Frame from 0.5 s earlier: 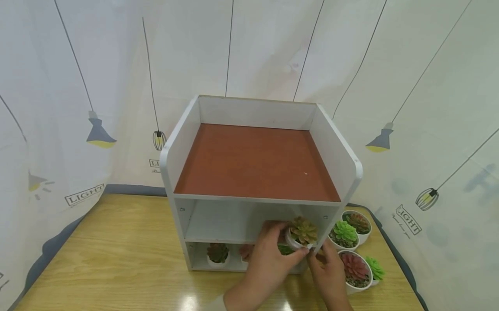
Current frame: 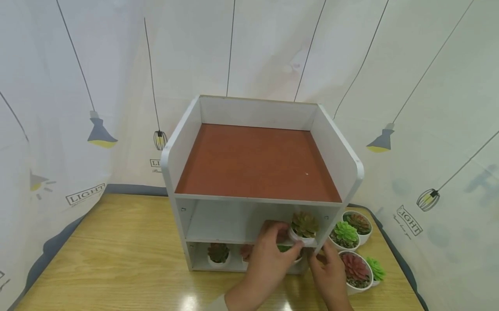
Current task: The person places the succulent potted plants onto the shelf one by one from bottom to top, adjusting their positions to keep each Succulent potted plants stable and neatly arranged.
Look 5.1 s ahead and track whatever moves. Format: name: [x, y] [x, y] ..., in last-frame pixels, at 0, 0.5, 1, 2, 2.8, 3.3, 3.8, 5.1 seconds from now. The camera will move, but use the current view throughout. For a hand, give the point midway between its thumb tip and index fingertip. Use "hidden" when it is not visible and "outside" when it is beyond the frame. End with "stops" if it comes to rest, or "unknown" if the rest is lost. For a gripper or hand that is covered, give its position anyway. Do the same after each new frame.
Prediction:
left hand: [296, 231] [297, 232] [297, 235] [231, 226] [185, 216] [191, 216] [192, 219] [192, 220]
right hand: [309, 236] [309, 235] [307, 235] [308, 237] [308, 238] [307, 238] [307, 240] [357, 259]

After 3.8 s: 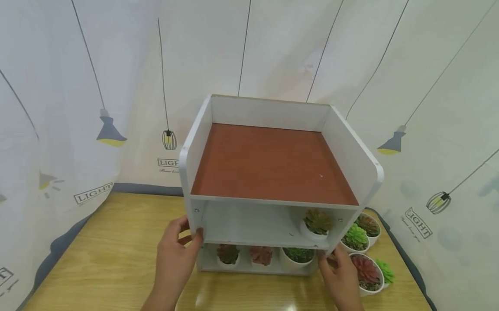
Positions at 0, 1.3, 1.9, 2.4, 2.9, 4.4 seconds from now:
red succulent in large white pot: [366, 274] [366, 274] [361, 274] [348, 272] [349, 272] [345, 274]
right hand: [317, 242] [367, 262] [366, 264] [350, 267] [343, 267] [340, 268]

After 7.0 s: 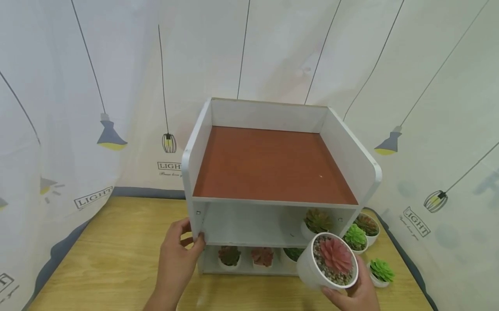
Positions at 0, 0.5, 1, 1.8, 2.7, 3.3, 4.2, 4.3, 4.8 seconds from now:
red succulent in large white pot: [329, 262] [314, 258] [296, 256] [260, 248] [238, 237] [230, 233] [231, 231] [231, 230] [227, 224]
right hand: [328, 258] [314, 256] [295, 255] [260, 249] [239, 236] [232, 233] [235, 233] stops

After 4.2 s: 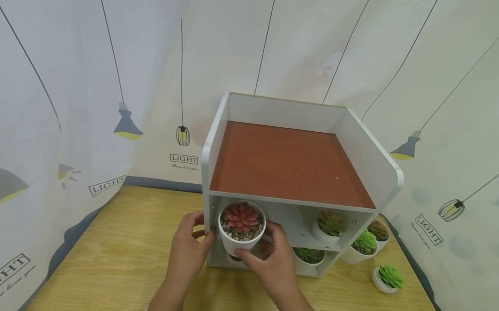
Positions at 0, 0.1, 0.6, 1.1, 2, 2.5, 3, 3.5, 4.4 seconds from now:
red succulent in large white pot: [242, 227] [242, 227] [238, 220] [236, 215] stops
right hand: [247, 230] [248, 230] [249, 232] [247, 232] [250, 232] [269, 239] [296, 241] [323, 242] [353, 242]

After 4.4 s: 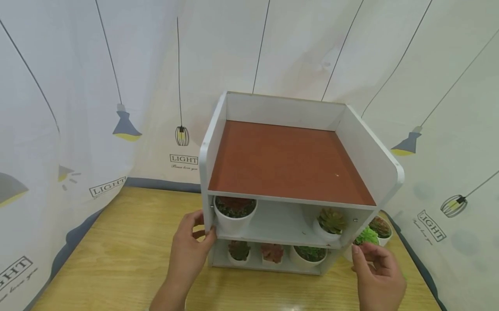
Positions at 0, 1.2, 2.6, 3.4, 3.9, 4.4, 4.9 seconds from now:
right hand: [354, 240] [383, 242] [401, 260] [393, 266] [383, 268] unknown

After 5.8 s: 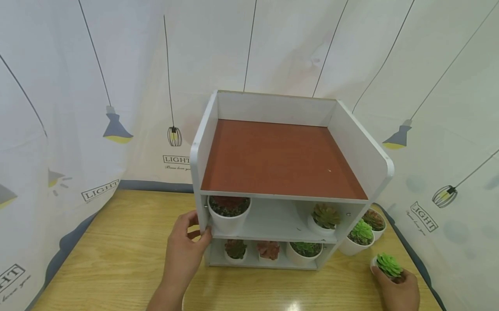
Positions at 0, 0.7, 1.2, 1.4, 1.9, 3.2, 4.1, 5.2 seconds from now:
bright green succulent in small white pot: [387, 268] [389, 268] [392, 266] [393, 265] [392, 262] [388, 256] [379, 252] [368, 249]
right hand: [379, 263] [383, 264] [384, 261] [385, 260] [386, 257] [382, 248] [372, 243] [360, 241]

